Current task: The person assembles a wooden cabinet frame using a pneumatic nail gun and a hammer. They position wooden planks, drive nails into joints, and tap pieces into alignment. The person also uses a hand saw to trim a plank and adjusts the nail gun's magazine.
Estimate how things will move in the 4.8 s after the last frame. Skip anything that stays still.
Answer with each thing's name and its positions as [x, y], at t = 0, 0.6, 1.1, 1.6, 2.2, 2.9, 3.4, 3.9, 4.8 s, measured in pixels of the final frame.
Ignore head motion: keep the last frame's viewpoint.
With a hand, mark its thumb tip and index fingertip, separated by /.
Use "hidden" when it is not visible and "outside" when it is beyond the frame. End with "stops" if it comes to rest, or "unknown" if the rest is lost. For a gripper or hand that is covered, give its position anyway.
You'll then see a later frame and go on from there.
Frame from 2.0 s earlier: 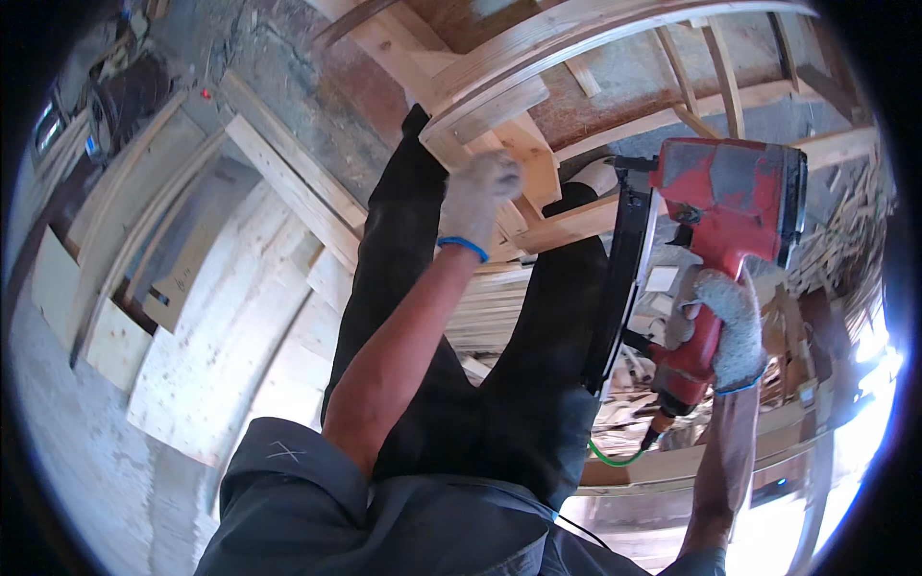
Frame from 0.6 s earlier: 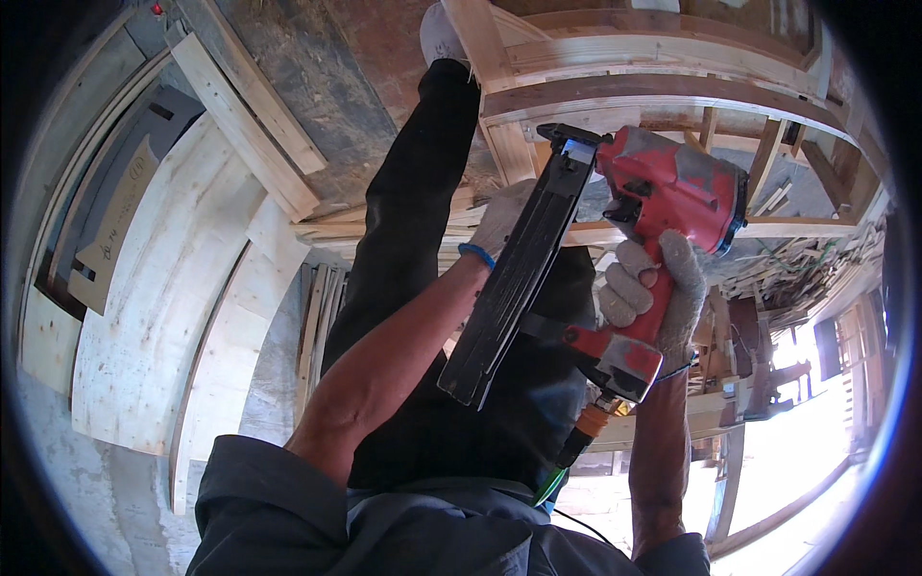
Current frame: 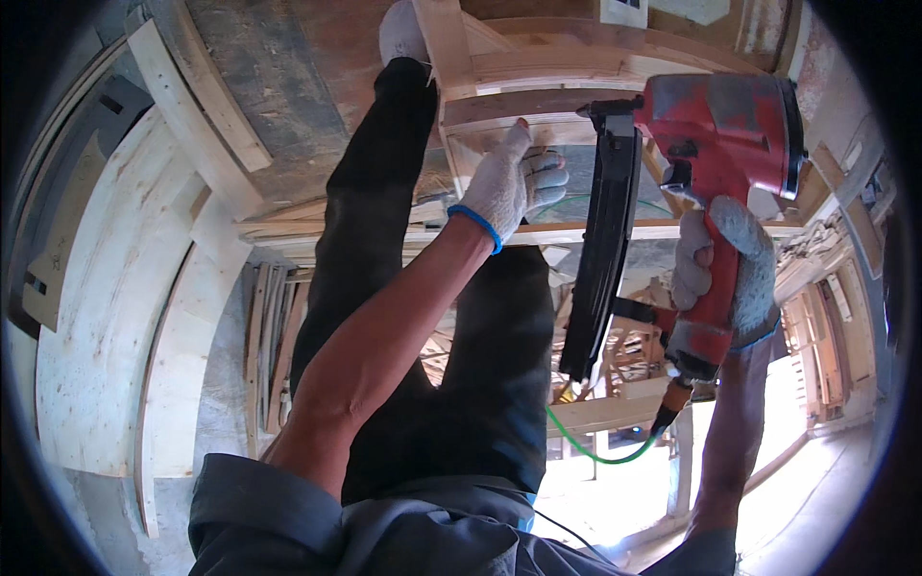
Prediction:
red pneumatic nail gun: [691, 194] [692, 108] [655, 54] [643, 49] [619, 42] [621, 51] [601, 41] [569, 34] [618, 251]
left hand: [523, 123]/[545, 141] [528, 118]/[554, 149] [535, 126]/[553, 155] [541, 126]/[560, 154] [519, 127]/[540, 160] [535, 136]/[549, 167] [419, 95]/[441, 106] [398, 88]/[421, 93] outside
right hand: [724, 198]/[712, 238] [700, 112]/[709, 149] [665, 50]/[687, 81] [646, 59]/[669, 86] [637, 40]/[655, 76] [623, 52]/[649, 80] [622, 37]/[630, 76] [570, 20]/[588, 53] [607, 286]/[601, 299]

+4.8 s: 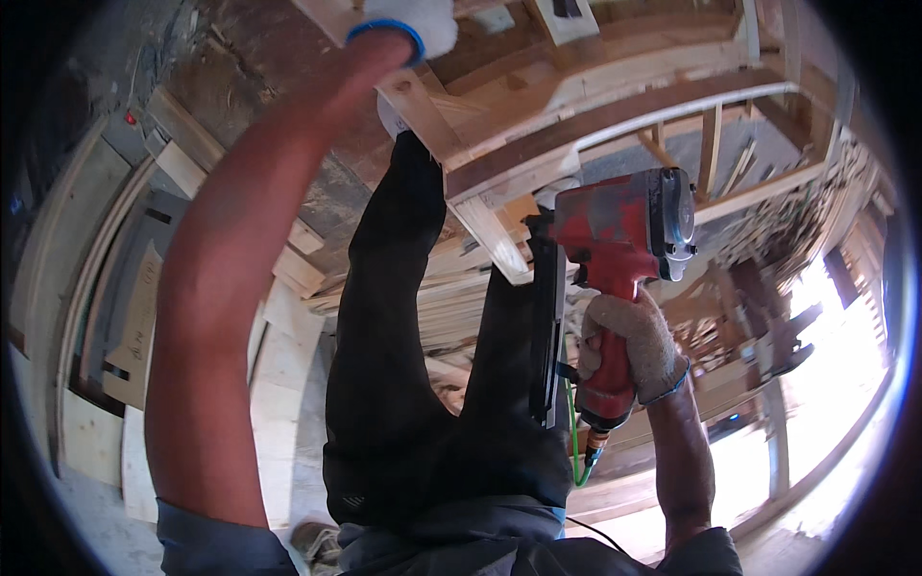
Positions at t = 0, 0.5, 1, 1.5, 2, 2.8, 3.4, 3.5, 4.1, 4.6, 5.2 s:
red pneumatic nail gun: [602, 271] [585, 239] [590, 256] [577, 264] [574, 236] [566, 246] [562, 245] [562, 243] [561, 236] [678, 320] [651, 332]
claw hammer with wooden handle: hidden [459, 45] [427, 149] [388, 212] [385, 212] [378, 180] [410, 196] [398, 184] [385, 194] [471, 246] [692, 274]
left hand: [446, 20]/[432, 5] [466, 44]/[444, 45] [409, 161]/[409, 160] [407, 232]/[411, 228] [410, 234]/[411, 238] [412, 180]/[406, 204] [431, 195]/[420, 215] [422, 175]/[418, 193] [401, 198]/[387, 220] [422, 208]/[415, 227] [670, 245]/[650, 251]
right hand: [597, 306]/[597, 318] [573, 258]/[567, 263] [590, 299]/[609, 269] [573, 316]/[584, 307] [563, 268]/[571, 282] [555, 282]/[565, 287] [549, 275]/[561, 283] [547, 276]/[562, 284] [547, 268]/[559, 281] [667, 364]/[665, 339] [636, 347]/[637, 336]

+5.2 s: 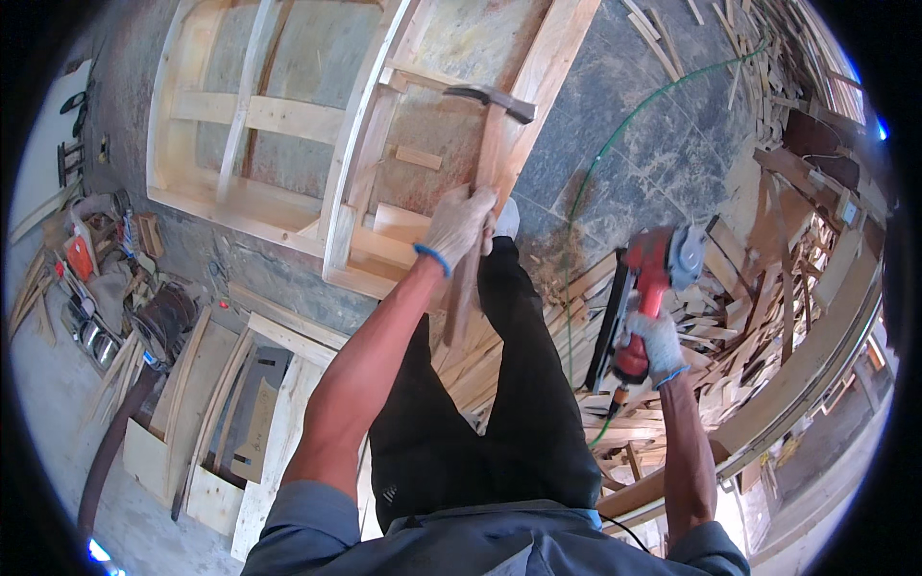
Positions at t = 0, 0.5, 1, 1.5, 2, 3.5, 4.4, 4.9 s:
red pneumatic nail gun: [645, 288] [595, 349] [617, 330] [642, 320] hidden [800, 114] hidden hidden
claw hammer with wooden handle: [480, 194] [497, 166] [503, 176] stops
small rectangular wooden block: [418, 157] [418, 157] [418, 157] [418, 157] [420, 158] [666, 77] [583, 94] [524, 37]
left hand: [498, 186]/[494, 208] [488, 196]/[469, 202] [497, 205]/[475, 201] [429, 207]/[428, 210] [419, 159]/[410, 172] [665, 96]/[654, 86] [594, 110]/[572, 103] [531, 44]/[515, 46]
right hand: [630, 316]/[632, 303] [580, 377]/[580, 374] [604, 359]/[606, 355] [622, 364]/[621, 362] [676, 294]/[677, 296] [798, 131]/[802, 132] unknown

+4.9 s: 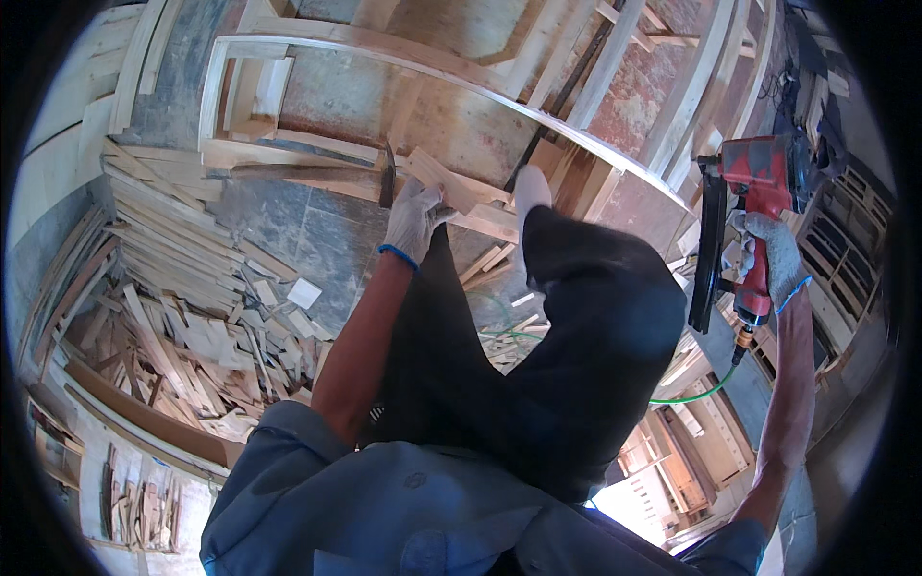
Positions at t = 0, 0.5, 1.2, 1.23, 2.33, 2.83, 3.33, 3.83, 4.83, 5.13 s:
red pneumatic nail gun: [749, 216] [758, 201] [790, 189] [791, 185] [812, 178] [807, 171] [792, 152] [532, 146] [511, 142] [514, 143]
small rectangular wooden block: [441, 180] [462, 162] [475, 115] [473, 112] [477, 110] [479, 106] [488, 93] hidden hidden hidden
left hand: [436, 185]/[436, 170] [462, 144]/[465, 144] [484, 110]/[474, 107] [485, 110]/[476, 107] [494, 104]/[485, 110] [496, 101]/[490, 107] [502, 95]/[494, 105] unknown
right hand: [746, 217]/[743, 220] [758, 209]/[756, 212] [800, 205]/[794, 201] [803, 206]/[796, 201] [821, 202]/[818, 187] [816, 195]/[817, 174] [792, 209]/[797, 160] [562, 168]/[534, 111] [536, 153]/[513, 113] [541, 153]/[517, 113]

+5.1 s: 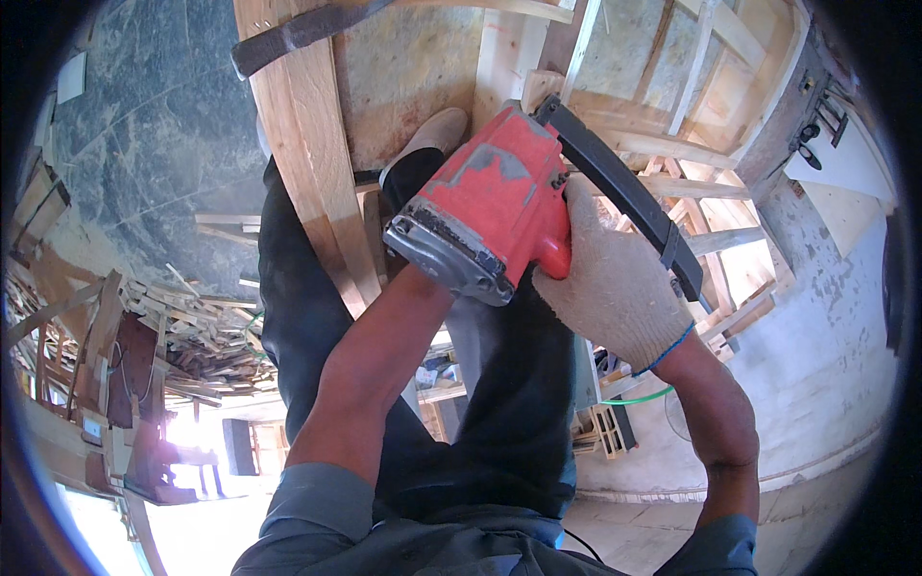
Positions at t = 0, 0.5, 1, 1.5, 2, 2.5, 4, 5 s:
red pneumatic nail gun: [526, 209] [525, 209] [516, 211] [518, 206] [514, 210] [518, 233] [507, 246] [661, 210]
right hand: [546, 266]/[579, 195] [550, 266]/[582, 187] [545, 271]/[570, 186] [538, 265]/[576, 189] [536, 276]/[572, 192] [544, 290]/[583, 207] [528, 302]/[558, 263] [695, 190]/[671, 195]

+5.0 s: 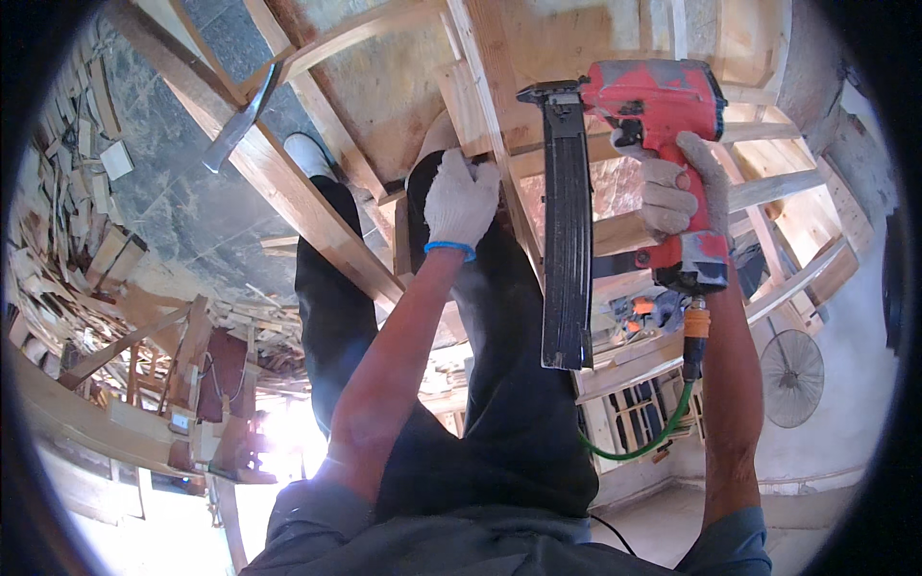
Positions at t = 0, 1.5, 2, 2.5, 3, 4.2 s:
red pneumatic nail gun: [641, 166] [608, 156] [612, 137] [610, 150] [610, 148] [203, 317]
left hand: [485, 164]/[466, 165] [465, 175]/[445, 170] [468, 176]/[445, 174] [459, 172]/[443, 160] [462, 167]/[445, 156] [200, 329]/[220, 325]
right hand: [682, 131]/[645, 145] [650, 134]/[590, 137] [654, 114]/[596, 120] [652, 125]/[593, 130] [652, 122]/[592, 126] [201, 192]/[226, 125]

